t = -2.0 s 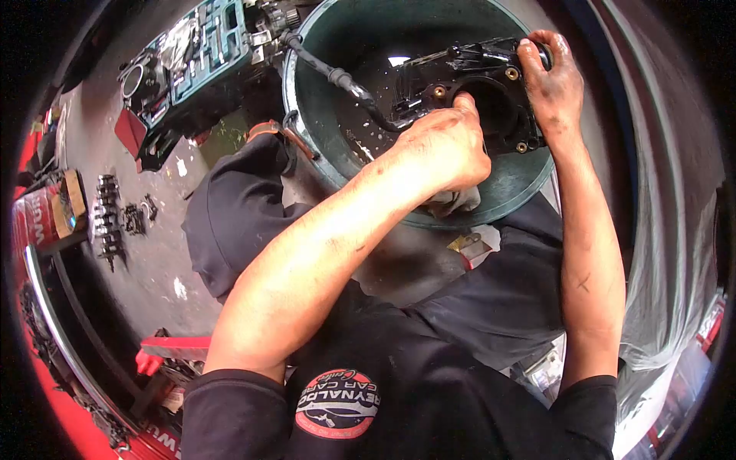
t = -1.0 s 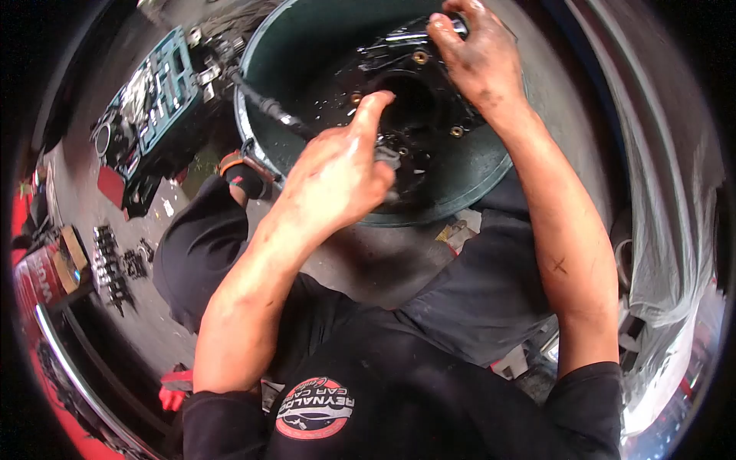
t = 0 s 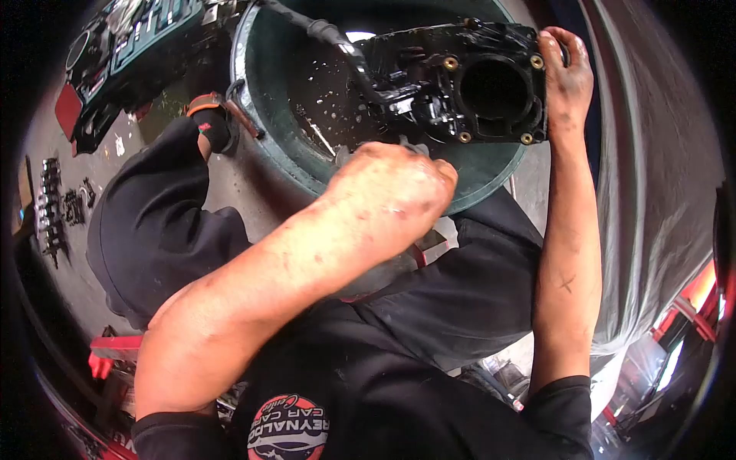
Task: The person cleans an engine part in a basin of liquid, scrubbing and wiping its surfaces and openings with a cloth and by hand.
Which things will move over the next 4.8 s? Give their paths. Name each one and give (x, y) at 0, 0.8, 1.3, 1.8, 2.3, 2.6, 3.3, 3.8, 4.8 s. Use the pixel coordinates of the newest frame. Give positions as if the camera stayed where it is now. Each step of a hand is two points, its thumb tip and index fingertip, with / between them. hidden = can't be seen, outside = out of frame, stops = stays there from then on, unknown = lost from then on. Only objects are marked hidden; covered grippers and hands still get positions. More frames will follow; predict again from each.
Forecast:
black intake manifold with hose: (477, 87) (471, 80) (472, 72) (469, 75) (470, 78) (480, 81) (472, 82) (481, 96) (463, 93)
grey cloth: (385, 152) (392, 158) (405, 155) (344, 165) (377, 154) (397, 148) (446, 136) (451, 164) (355, 148)
left hand: (417, 195)/(433, 171) (420, 197)/(435, 173) (420, 191)/(450, 152) (448, 199)/(423, 175) (400, 180)/(398, 173) (417, 165)/(454, 124) (428, 144)/(468, 88) (431, 179)/(487, 116) (441, 180)/(445, 167)
right hand: (543, 34)/(546, 31) (546, 25)/(548, 26) (549, 26)/(552, 28) (542, 23)/(542, 23) (550, 27)/(542, 31) (558, 33)/(549, 30) (530, 23)/(536, 24) (539, 39)/(539, 35) (539, 38)/(537, 41)

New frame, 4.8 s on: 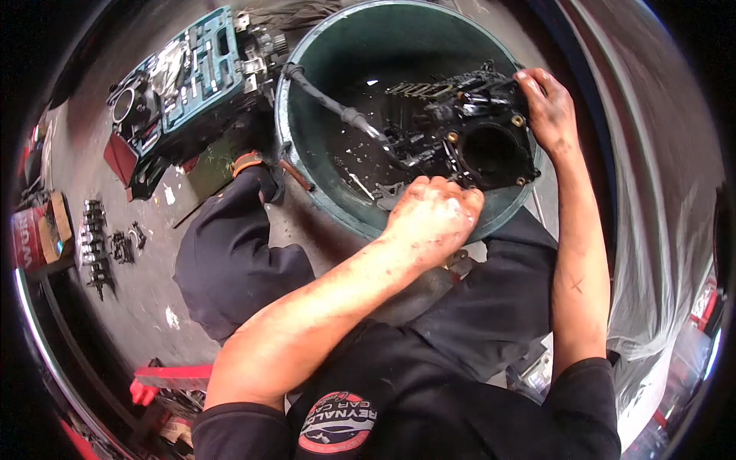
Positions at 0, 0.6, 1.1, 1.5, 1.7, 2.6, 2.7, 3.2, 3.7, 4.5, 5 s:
black intake manifold with hose: (469, 136) (474, 135) (463, 123) (458, 127) (456, 124) (452, 127) (454, 130) (452, 126) (458, 131) (464, 134) (456, 126)
grey cloth: (391, 195) (377, 198) (366, 201) (368, 199) (372, 197) (398, 186) (382, 188) (376, 184) (390, 144) (398, 181) (398, 163)
left hand: (459, 212)/(462, 201) (455, 202)/(453, 194) (426, 209)/(422, 200) (438, 201)/(430, 200) (435, 189)/(422, 190) (406, 164)/(391, 148) (374, 170)/(366, 161) (369, 157)/(360, 148) (395, 139)/(384, 128) (392, 166)/(382, 158) (377, 147)/(380, 127)
right hand: (519, 74)/(521, 74) (527, 76)/(527, 74) (522, 72)/(528, 73) (522, 78)/(525, 79) (520, 76)/(522, 77) (516, 74)/(523, 72) (521, 82)/(519, 94) (521, 78)/(523, 79) (525, 84)/(522, 93) (524, 76)/(522, 82) (512, 68)/(517, 70)

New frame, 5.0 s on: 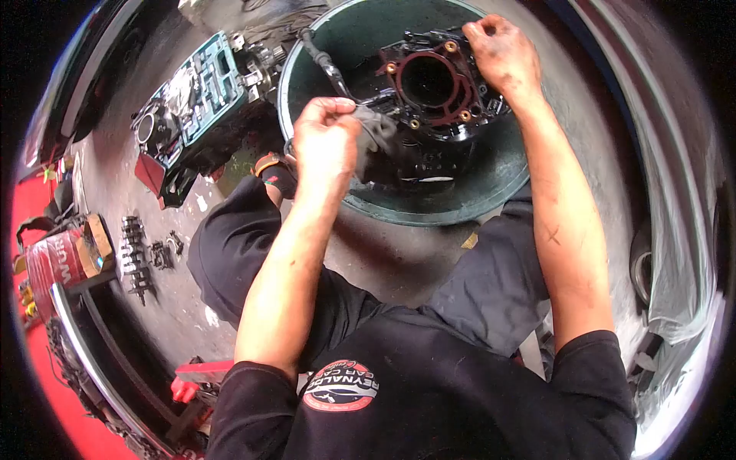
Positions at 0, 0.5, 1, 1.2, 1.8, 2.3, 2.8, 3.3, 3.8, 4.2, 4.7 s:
black intake manifold with hose: (432, 94) (431, 94) (433, 94) (431, 95) (445, 103) (448, 104) (446, 108) (448, 108) (445, 111) (444, 105) (435, 104)
grey cloth: (375, 136) (381, 176) (366, 131) (356, 116) (359, 113) (383, 150) (368, 146) (359, 140) (362, 145) (354, 141) (352, 141)
left hand: (353, 124)/(351, 106) (373, 119)/(375, 88) (328, 100)/(338, 78) (336, 68)/(336, 53) (367, 130)/(372, 114) (374, 143)/(371, 132) (370, 93)/(365, 95) (345, 89)/(354, 91) (362, 97)/(353, 96) (359, 101)/(349, 95) (342, 76)/(342, 81)
right hand: (468, 25)/(480, 28) (468, 27)/(483, 28) (470, 26)/(481, 29) (472, 28)/(482, 29) (474, 25)/(487, 27) (482, 34)/(491, 35) (487, 41)/(496, 45) (488, 43)/(497, 49) (488, 45)/(496, 51) (487, 43)/(495, 49) (480, 45)/(489, 51)

